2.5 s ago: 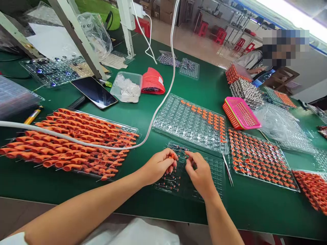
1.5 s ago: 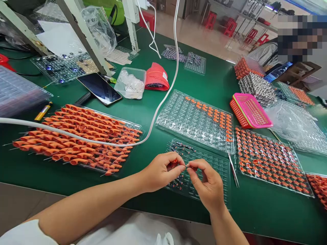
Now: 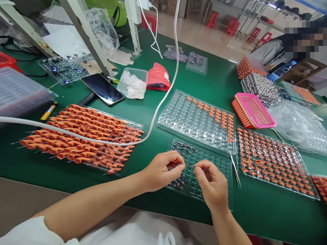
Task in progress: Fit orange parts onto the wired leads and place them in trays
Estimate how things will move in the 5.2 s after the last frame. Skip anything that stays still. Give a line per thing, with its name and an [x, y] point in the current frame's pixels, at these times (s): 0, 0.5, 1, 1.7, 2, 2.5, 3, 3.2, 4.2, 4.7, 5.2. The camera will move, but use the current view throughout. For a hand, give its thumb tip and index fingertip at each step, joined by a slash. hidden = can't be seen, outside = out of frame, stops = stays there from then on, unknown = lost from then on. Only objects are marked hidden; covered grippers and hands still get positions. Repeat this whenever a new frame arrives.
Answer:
orange cone-shaped part: [174, 162] [180, 160] [183, 163] [182, 162] [184, 164] [185, 165] [187, 163] [187, 163] [188, 165] stops
thin wired lead: [190, 167] [196, 163] [194, 164] [192, 164] [189, 165] [187, 165] hidden hidden hidden hidden hidden
left hand: [183, 166]/[182, 171] [183, 162]/[191, 157] [187, 169]/[189, 164] [186, 168]/[189, 161] [185, 167]/[190, 162] [185, 166]/[191, 160] [186, 166]/[189, 163] [186, 165]/[189, 162] [185, 168]/[191, 165] stops
right hand: [198, 168]/[196, 169] [204, 167]/[200, 167] [199, 169]/[197, 168] [197, 168]/[194, 169] [193, 168]/[189, 170] [190, 169]/[185, 167] [195, 168]/[190, 167] [195, 169]/[193, 163] [196, 170]/[192, 168] stops

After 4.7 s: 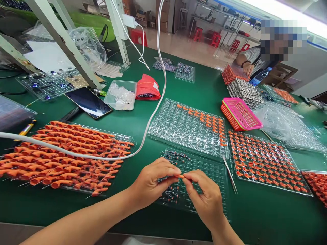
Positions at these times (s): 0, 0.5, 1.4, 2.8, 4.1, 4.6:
left hand: [176, 179]/[184, 175] [177, 180]/[183, 176] [174, 175]/[178, 175] [105, 159]/[110, 154] [171, 116]/[174, 114] [183, 105]/[180, 103]
right hand: [187, 180]/[183, 179] [187, 182]/[183, 179] [189, 177]/[188, 183] [182, 194]/[181, 181] [188, 188]/[184, 184] [192, 182]/[187, 180]

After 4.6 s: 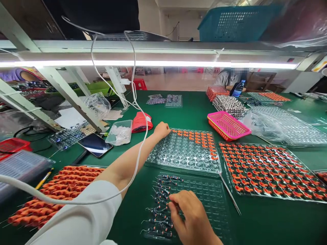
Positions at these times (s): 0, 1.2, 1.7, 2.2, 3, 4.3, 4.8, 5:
orange cone-shaped part: [170, 131] [159, 195] [153, 204] [152, 203] [147, 205] [157, 197] stops
thin wired lead: hidden [168, 207] [168, 206] [163, 203] [165, 202] [169, 200] stops
left hand: [171, 129]/[169, 128] [160, 193]/[161, 192] [164, 207]/[165, 206] [163, 205]/[163, 211] [160, 205]/[158, 210] [161, 202]/[165, 193] [160, 202]/[164, 195] [161, 202]/[165, 196]
right hand: [175, 203]/[170, 201] [173, 215]/[171, 221] [174, 208]/[168, 212] [172, 210]/[162, 205] [173, 205]/[170, 206] [174, 202]/[172, 204] [174, 201]/[173, 202] [175, 200]/[173, 202]

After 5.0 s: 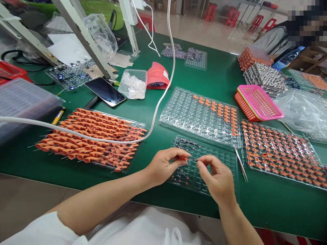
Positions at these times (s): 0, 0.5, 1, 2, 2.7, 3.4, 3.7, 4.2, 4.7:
orange cone-shaped part: [182, 158] [182, 158] [182, 158] [185, 160] [188, 161] [190, 161] [190, 162] [189, 162] [192, 158]
thin wired lead: [194, 161] [195, 160] [193, 160] [190, 162] hidden hidden hidden hidden [187, 158]

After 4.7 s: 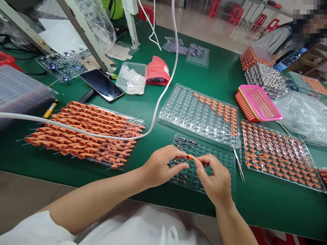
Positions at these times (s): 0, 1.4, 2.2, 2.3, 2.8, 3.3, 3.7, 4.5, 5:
orange cone-shaped part: [191, 157] [98, 136] hidden hidden hidden hidden hidden hidden hidden
orange cone-shaped part: [196, 95] [196, 95] [196, 95] [196, 95] [197, 94] [202, 104] [177, 157] [177, 157] [175, 159]
thin wired lead: hidden hidden hidden hidden hidden hidden [184, 162] [194, 158] [190, 162]
left hand: [187, 165]/[188, 157] [100, 136]/[101, 140] [154, 123]/[154, 121] [176, 113]/[179, 112] [199, 94]/[196, 92] [202, 108]/[202, 107] [178, 156]/[180, 157] [189, 162]/[189, 157] [187, 163]/[185, 164]
right hand: [198, 162]/[196, 165] [196, 171]/[194, 166] [199, 172]/[195, 172] [199, 173]/[195, 174] [200, 168]/[197, 171] [196, 159]/[193, 158] [188, 163]/[185, 163] [198, 160]/[198, 163] [193, 165]/[190, 157]

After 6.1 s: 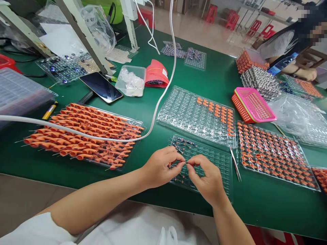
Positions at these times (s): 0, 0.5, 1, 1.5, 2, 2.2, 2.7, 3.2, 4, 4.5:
orange cone-shaped part: [171, 164] [170, 165] [171, 163] [179, 157] [180, 156] [180, 157] [180, 157] [181, 159] [184, 161] [188, 158]
thin wired lead: [186, 163] [187, 163] [188, 163] [194, 160] [191, 159] [191, 159] [189, 159] [187, 161] hidden hidden
left hand: [183, 162]/[184, 164] [182, 162]/[184, 163] [180, 162]/[183, 165] [183, 154]/[186, 154] [185, 162]/[187, 157] stops
right hand: [190, 166]/[189, 167] [192, 165]/[191, 168] [195, 165]/[194, 167] [200, 161]/[198, 162] [197, 162]/[194, 164] [196, 162]/[193, 164] [195, 162]/[193, 165] [191, 164]/[189, 165] [190, 166]/[186, 166] [194, 162]/[190, 162]

